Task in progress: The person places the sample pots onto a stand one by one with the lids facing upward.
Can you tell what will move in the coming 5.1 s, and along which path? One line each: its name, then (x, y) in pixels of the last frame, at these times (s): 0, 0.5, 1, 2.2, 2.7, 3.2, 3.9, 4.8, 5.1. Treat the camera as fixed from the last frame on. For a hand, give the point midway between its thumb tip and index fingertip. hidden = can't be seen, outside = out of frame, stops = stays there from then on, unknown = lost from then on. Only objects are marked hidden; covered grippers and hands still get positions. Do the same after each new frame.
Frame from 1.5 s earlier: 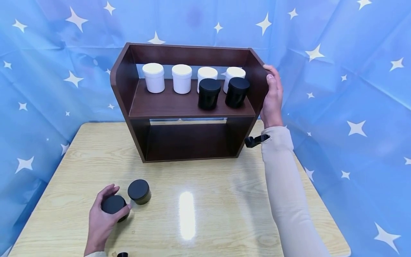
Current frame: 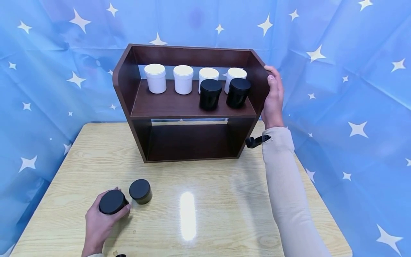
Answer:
black lidded sample pot: (114, 204) (112, 192) (116, 180) (125, 164) (132, 161) (137, 155) (143, 144) (145, 134) (148, 130)
left hand: (128, 198) (128, 185) (131, 174) (140, 160) (146, 158) (151, 152) (157, 141) (159, 130) (162, 126)

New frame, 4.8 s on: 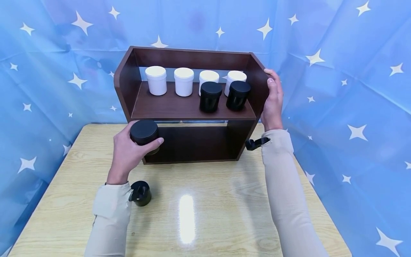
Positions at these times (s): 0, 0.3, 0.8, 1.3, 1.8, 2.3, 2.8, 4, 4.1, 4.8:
black lidded sample pot: (145, 135) (149, 131) (159, 124) (173, 117) (182, 109) (183, 98) stops
left hand: (159, 131) (163, 128) (173, 121) (185, 114) (194, 106) (193, 96) (193, 92) (193, 91) (192, 91) (171, 91)

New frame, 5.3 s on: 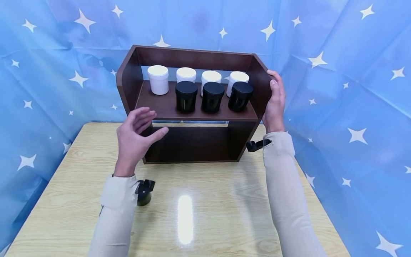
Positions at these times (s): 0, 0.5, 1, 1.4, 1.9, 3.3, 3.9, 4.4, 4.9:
black lidded sample pot: (144, 196) (144, 196) (144, 196) (144, 196) (135, 190) (141, 187) (142, 176) (142, 154) (146, 132)
left hand: (162, 118) (139, 153) (140, 175) (145, 181) (150, 187) (154, 186) (156, 174) (157, 152) (160, 129)

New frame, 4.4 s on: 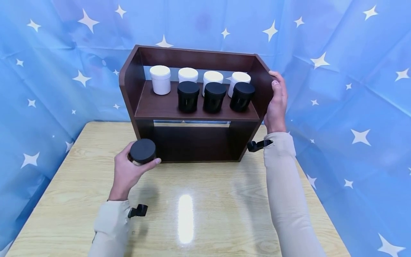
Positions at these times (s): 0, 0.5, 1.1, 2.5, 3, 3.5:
black lidded sample pot: (144, 153) (148, 131) (157, 111) (160, 93) stops
left hand: (158, 152) (162, 129) (169, 107) (168, 87) (167, 86) (159, 75)

